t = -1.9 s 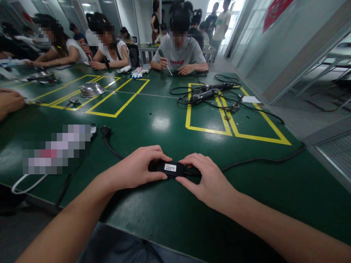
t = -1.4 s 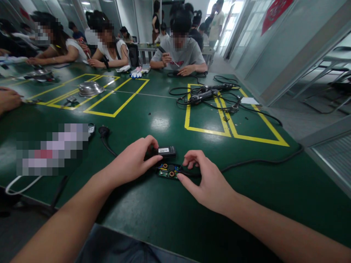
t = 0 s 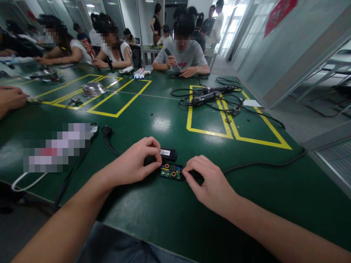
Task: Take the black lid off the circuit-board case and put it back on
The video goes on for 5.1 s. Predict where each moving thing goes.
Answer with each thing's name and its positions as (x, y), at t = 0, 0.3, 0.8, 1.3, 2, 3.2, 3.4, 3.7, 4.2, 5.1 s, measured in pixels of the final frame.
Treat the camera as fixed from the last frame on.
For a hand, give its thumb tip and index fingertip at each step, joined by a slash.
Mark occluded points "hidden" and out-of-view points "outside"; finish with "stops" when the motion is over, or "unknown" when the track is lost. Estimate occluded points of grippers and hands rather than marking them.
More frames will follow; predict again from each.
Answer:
black lid with white label: (166, 153) (164, 152) (170, 168) (170, 169) (171, 169) (171, 169) (171, 169) (171, 169) (171, 169) (164, 153)
left hand: (161, 161)/(159, 167) (160, 156)/(164, 145) (165, 175)/(171, 165) (166, 175)/(172, 165) (167, 176)/(170, 165) (167, 176)/(170, 166) (166, 176)/(170, 166) (167, 176)/(170, 167) (167, 177)/(170, 167) (158, 170)/(156, 172)
right hand: (185, 170)/(185, 178) (189, 172)/(186, 170) (183, 180)/(178, 166) (180, 178)/(178, 167) (180, 178)/(180, 169) (180, 177)/(180, 169) (181, 177)/(180, 170) (181, 178)/(179, 169) (180, 179)/(179, 170) (183, 174)/(181, 175)

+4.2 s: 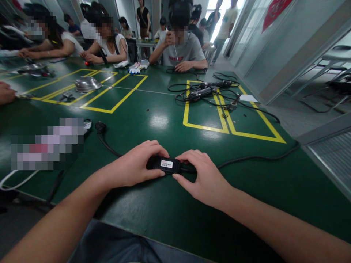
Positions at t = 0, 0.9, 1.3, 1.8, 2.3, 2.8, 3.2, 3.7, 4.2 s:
black lid with white label: (167, 164) (161, 148) (161, 148) (160, 150) (157, 154) (155, 150) (165, 166) stops
left hand: (163, 172)/(166, 162) (155, 166)/(153, 167) (155, 163)/(152, 165) (158, 155)/(163, 146) (159, 155)/(161, 152) (155, 156)/(163, 147) (160, 173)/(173, 160) (163, 175)/(175, 163) (165, 172)/(174, 161)
right hand: (177, 174)/(176, 165) (180, 169)/(178, 170) (181, 166)/(179, 172) (188, 171)/(181, 166) (189, 177)/(180, 166) (187, 177)/(177, 164) (184, 179)/(175, 154) (174, 176)/(173, 167) (174, 177)/(173, 165)

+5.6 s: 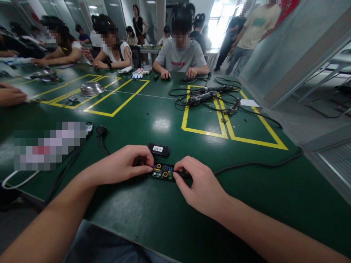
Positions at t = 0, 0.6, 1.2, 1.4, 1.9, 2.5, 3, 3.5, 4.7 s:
black lid with white label: (159, 149) (159, 149) (158, 150) (159, 152) (160, 157) (164, 168) (164, 168) (158, 148) (159, 152)
left hand: (153, 169)/(150, 169) (151, 168)/(146, 172) (155, 156)/(161, 153) (156, 156)/(162, 149) (159, 164)/(162, 152) (160, 177)/(167, 165) (160, 177)/(167, 164) (157, 154)/(158, 148) (153, 165)/(149, 170)
right hand: (177, 173)/(174, 175) (175, 173)/(175, 178) (174, 172)/(175, 177) (174, 171)/(175, 177) (175, 177)/(178, 158) (171, 178)/(170, 169) (172, 176)/(170, 169) (178, 174)/(176, 175) (178, 171)/(176, 176)

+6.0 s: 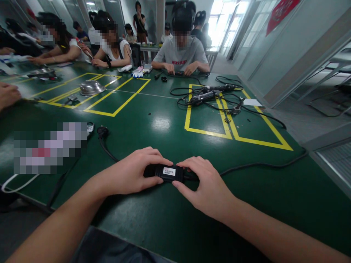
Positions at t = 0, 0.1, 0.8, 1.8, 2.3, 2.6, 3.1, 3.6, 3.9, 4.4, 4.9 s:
black lid with white label: (169, 172) (169, 172) (167, 173) (165, 156) (165, 156) (165, 156) (165, 156) (166, 156) (165, 154) (169, 173) (169, 172)
left hand: (162, 180)/(174, 168) (163, 180)/(173, 168) (160, 180)/(170, 169) (158, 160)/(158, 162) (156, 176)/(152, 175) (155, 168)/(152, 172) (156, 170)/(150, 175) (158, 164)/(161, 162) (160, 159)/(165, 150) (162, 179)/(170, 169) (163, 181)/(170, 168)
right hand: (177, 181)/(176, 171) (177, 180)/(176, 171) (174, 182)/(174, 172) (181, 179)/(180, 176) (180, 177)/(180, 179) (184, 173)/(182, 179) (184, 175)/(183, 181) (184, 173)/(183, 179) (186, 167)/(194, 184) (181, 181)/(178, 169) (176, 181)/(176, 171)

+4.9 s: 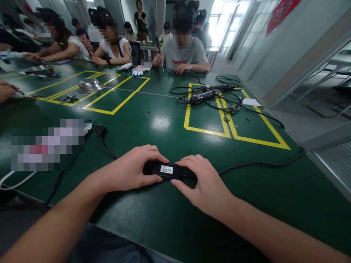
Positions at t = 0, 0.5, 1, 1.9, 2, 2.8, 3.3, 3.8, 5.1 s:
black lid with white label: (167, 170) (164, 154) (162, 153) (162, 153) (162, 153) (163, 153) (168, 170) stops
left hand: (161, 178)/(168, 166) (160, 161)/(163, 152) (157, 165)/(151, 167) (155, 168)/(151, 172) (156, 168)/(153, 171) (160, 159)/(166, 150) (163, 179)/(170, 168) (162, 179)/(169, 168) (163, 177)/(169, 166)
right hand: (174, 179)/(174, 169) (176, 178)/(179, 156) (181, 175)/(180, 176) (180, 173)/(180, 179) (179, 174)/(180, 179) (183, 172)/(182, 158) (176, 178)/(175, 170) (175, 180)/(174, 170) (175, 181)/(175, 165)

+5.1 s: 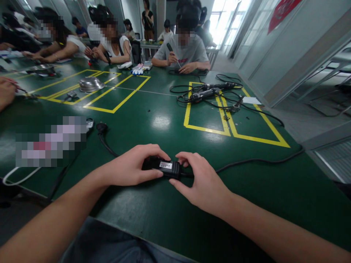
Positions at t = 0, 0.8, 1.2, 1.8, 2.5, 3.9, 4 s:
black lid with white label: (166, 166) (162, 151) (162, 151) (162, 151) (161, 151) (163, 172) (163, 173)
left hand: (163, 174)/(169, 163) (154, 168)/(150, 169) (155, 165)/(152, 169) (153, 162)/(152, 160) (157, 157)/(162, 150) (157, 179)/(163, 169) (157, 180)/(164, 169)
right hand: (175, 178)/(175, 163) (180, 173)/(178, 175) (180, 171)/(179, 173) (183, 170)/(182, 177) (188, 177)/(181, 167) (174, 179)/(169, 169) (174, 180)/(170, 170)

